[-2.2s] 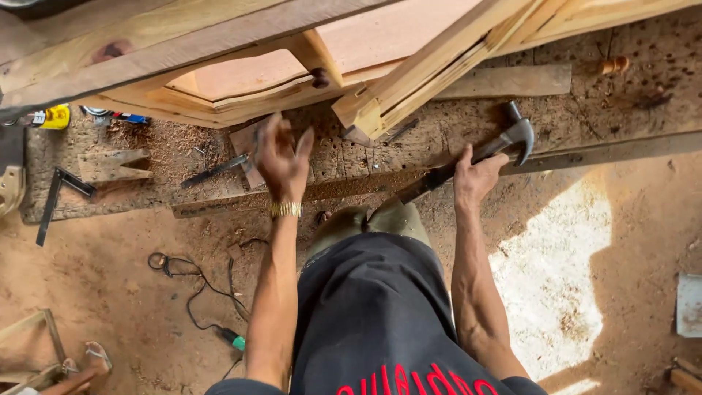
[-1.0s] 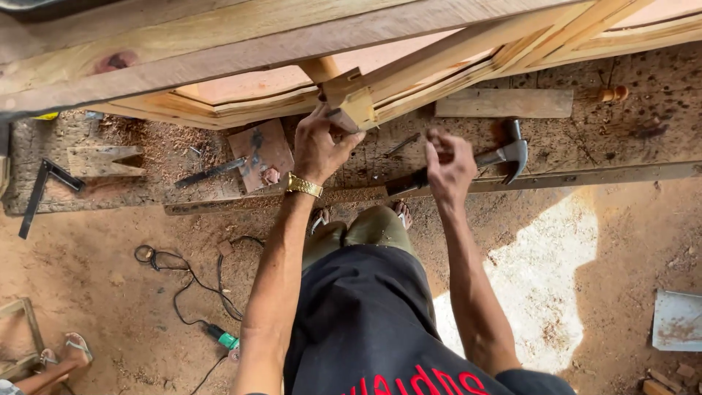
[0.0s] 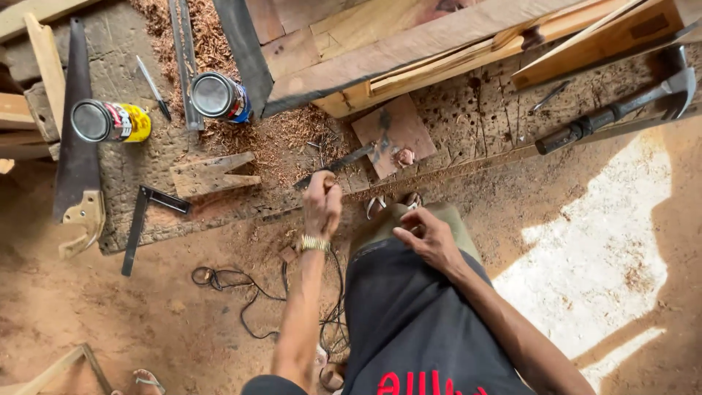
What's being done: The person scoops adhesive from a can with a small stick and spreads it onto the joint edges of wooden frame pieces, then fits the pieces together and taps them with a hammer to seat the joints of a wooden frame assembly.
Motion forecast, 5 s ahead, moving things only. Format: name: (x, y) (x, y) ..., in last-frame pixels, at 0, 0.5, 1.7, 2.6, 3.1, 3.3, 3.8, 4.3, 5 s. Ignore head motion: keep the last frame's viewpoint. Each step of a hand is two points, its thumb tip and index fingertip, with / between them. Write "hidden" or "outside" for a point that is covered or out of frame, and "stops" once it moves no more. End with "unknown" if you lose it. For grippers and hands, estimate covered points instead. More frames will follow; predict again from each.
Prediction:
small dark wooden knob: (328, 183) hidden hidden hidden hidden hidden hidden hidden (380, 165)
thin flat metal blade: (338, 165) (334, 150) (353, 216) (375, 217) (374, 220) (375, 219) (376, 211) (381, 214) (395, 210)
left hand: (331, 185)/(330, 179) (340, 163)/(333, 156) (322, 192)/(316, 143) (335, 184)/(329, 144) (335, 187)/(329, 143) (336, 187)/(329, 143) (337, 189)/(329, 149) (340, 188)/(331, 146) (378, 173)/(389, 160)
right hand: (398, 234)/(405, 220) (388, 242)/(394, 235) (350, 218)/(353, 209) (368, 204)/(367, 189) (367, 205)/(368, 191) (369, 206)/(367, 191) (372, 206)/(369, 195) (372, 204)/(371, 196) (395, 205)/(398, 194)

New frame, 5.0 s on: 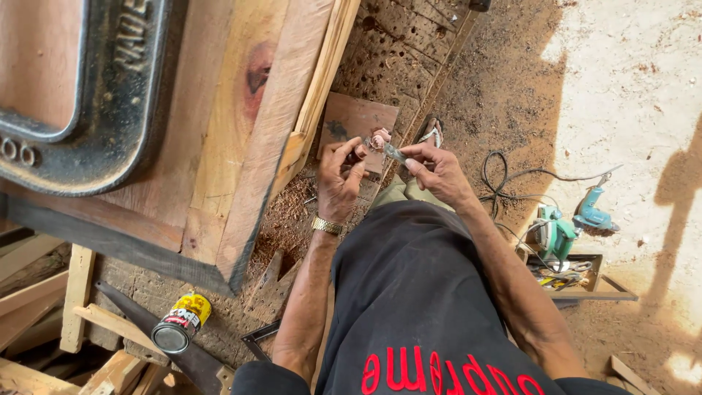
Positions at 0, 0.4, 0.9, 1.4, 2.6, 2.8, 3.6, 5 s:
small dark wooden knob: (358, 153) (364, 148) (373, 148) (376, 152) stops
thin flat metal blade: (412, 167) (417, 159) (416, 160) (425, 165) (428, 171) (429, 172) (425, 172) (423, 175)
left hand: (363, 160)/(360, 141) (371, 154)/(363, 143) (378, 156)/(371, 144) (382, 155)/(376, 143) (377, 155)/(375, 147) (369, 156)/(370, 151) (380, 161)/(374, 149) (384, 166)/(374, 156)
right hand: (408, 164)/(401, 152) (412, 160)/(406, 148) (410, 166)/(406, 151) (421, 172)/(415, 158) (422, 178)/(418, 163) stops

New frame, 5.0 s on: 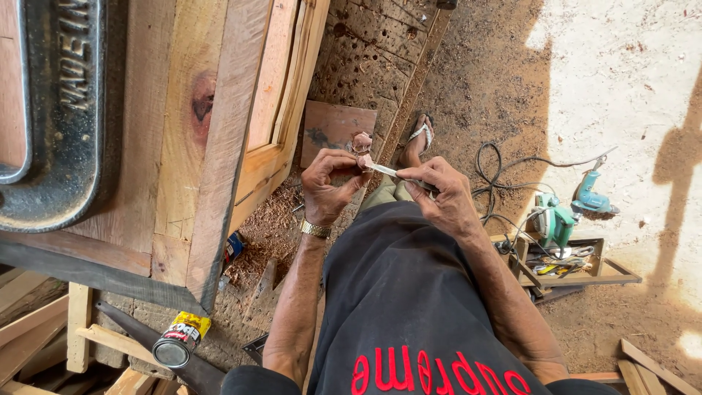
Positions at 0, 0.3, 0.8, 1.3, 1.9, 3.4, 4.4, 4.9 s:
small dark wooden knob: (362, 162) (362, 160) (359, 158) (359, 158) (359, 152) (358, 146) (350, 143) (355, 148)
thin flat metal blade: (409, 179) (414, 175) (418, 171) (418, 170) (416, 168) (407, 162) (414, 156) (406, 165)
left hand: (369, 172)/(358, 163) (364, 172)/(358, 158) (368, 171)/(356, 158) (363, 169)/(359, 158) (360, 153)/(354, 150) (350, 148)/(351, 142) (330, 142)/(347, 140) (335, 143)/(350, 139)
right hand: (407, 185)/(401, 172) (409, 183)/(404, 169) (410, 180)/(405, 162) (408, 178)/(402, 160) (409, 176)/(401, 160) (400, 170)/(397, 155) (405, 165)/(406, 152) (400, 172)/(397, 155)

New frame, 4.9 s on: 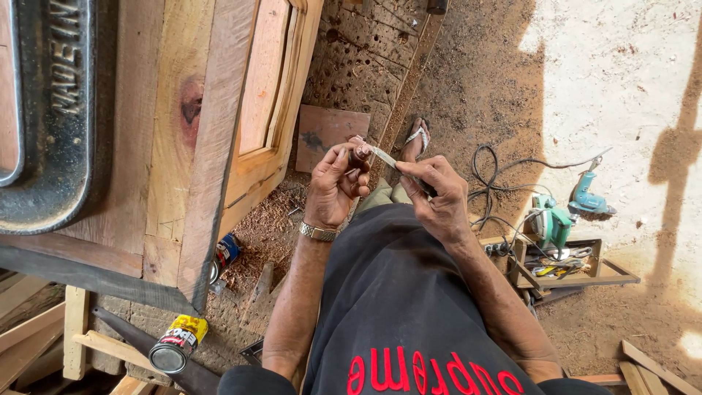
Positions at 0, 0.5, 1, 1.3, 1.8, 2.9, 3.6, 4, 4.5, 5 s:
small dark wooden knob: (359, 156) (361, 153) (359, 158) (351, 160) (330, 156) (335, 159) (294, 108) outside outside outside
thin flat metal blade: (409, 173) (411, 171) (413, 168) (418, 165) (418, 162) (412, 170) (432, 57) outside outside outside
left hand: (339, 151)/(353, 147) (343, 150)/(353, 154) (343, 152)/(357, 156) (337, 154)/(354, 157) (332, 165)/(325, 160) (338, 167)/(332, 163) (304, 117)/(262, 102) outside outside outside
right hand: (403, 180)/(400, 164) (403, 178)/(402, 161) (404, 174)/(402, 163) (409, 171)/(408, 161) (400, 159)/(387, 151) (394, 169)/(380, 157) (435, 59)/(427, 44) outside outside outside

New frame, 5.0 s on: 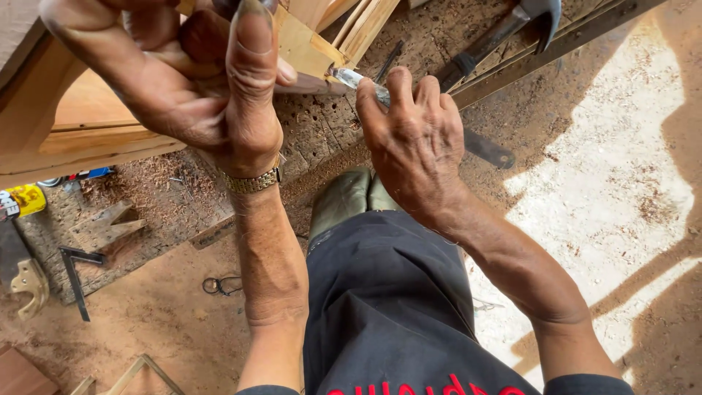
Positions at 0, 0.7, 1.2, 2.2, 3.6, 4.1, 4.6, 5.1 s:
wooden cabinet door frame: (329, 27) (329, 21) (330, 17) (323, 22) (328, 35) (324, 37) (331, 36) (346, 33)
small dark wooden knob: (236, 5) (250, 7) (254, 1) (217, 14) (238, 22) (228, 20) (241, 25) (269, 43)
thin flat metal blade: (422, 117) (427, 126) (416, 126) (409, 118) (389, 100) (401, 120) (416, 127) (419, 149)
left hand: (282, 31)/(176, 6) (267, 53)/(169, 25) (269, 44)/(178, 28) (235, 60)/(142, 50) (254, 41)/(174, 9) (244, 45)/outside (257, 48)/(221, 13) (283, 99)/(162, 62)
right hand: (383, 104)/(373, 80) (391, 118)/(374, 92) (388, 116)/(370, 96) (378, 110)/(367, 91) (383, 102)/(368, 96) (375, 111)/(374, 101) (381, 121)/(385, 111) (381, 128)/(378, 107)

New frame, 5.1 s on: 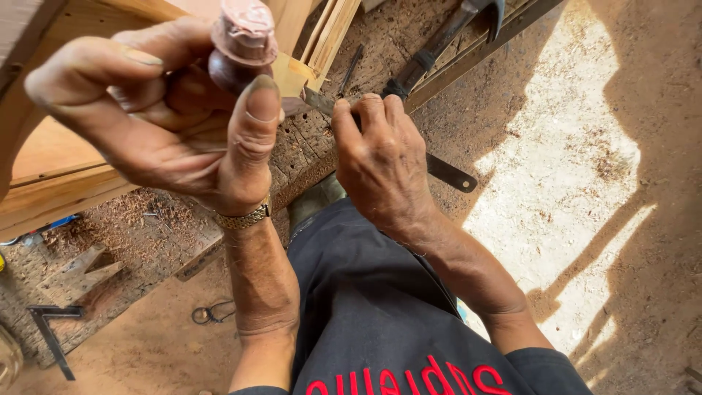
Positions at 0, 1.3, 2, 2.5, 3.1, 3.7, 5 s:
wooden cabinet door frame: (307, 38) (305, 20) (305, 20) (305, 20) (305, 20) (311, 10) (324, 1)
small dark wooden knob: (241, 49) (152, 210) (262, 240) (354, 119) (364, 83) (343, 61) (350, 58)
thin flat metal blade: (389, 140) (309, 169) (293, 152) (336, 132) stops
left hand: (262, 100)/(139, 77) (199, 224)/(60, 240) (272, 250)/(259, 245) (353, 137)/(350, 128) (363, 123)/(344, 113) (286, 81)/(273, 58) (307, 77)/(271, 43)
right hand: (351, 127)/(345, 107) (313, 175)/(303, 164) (291, 168)/(274, 146) (368, 135)/(380, 109) (368, 107)/(376, 80) (352, 82)/(361, 48) (347, 79)/(363, 50)

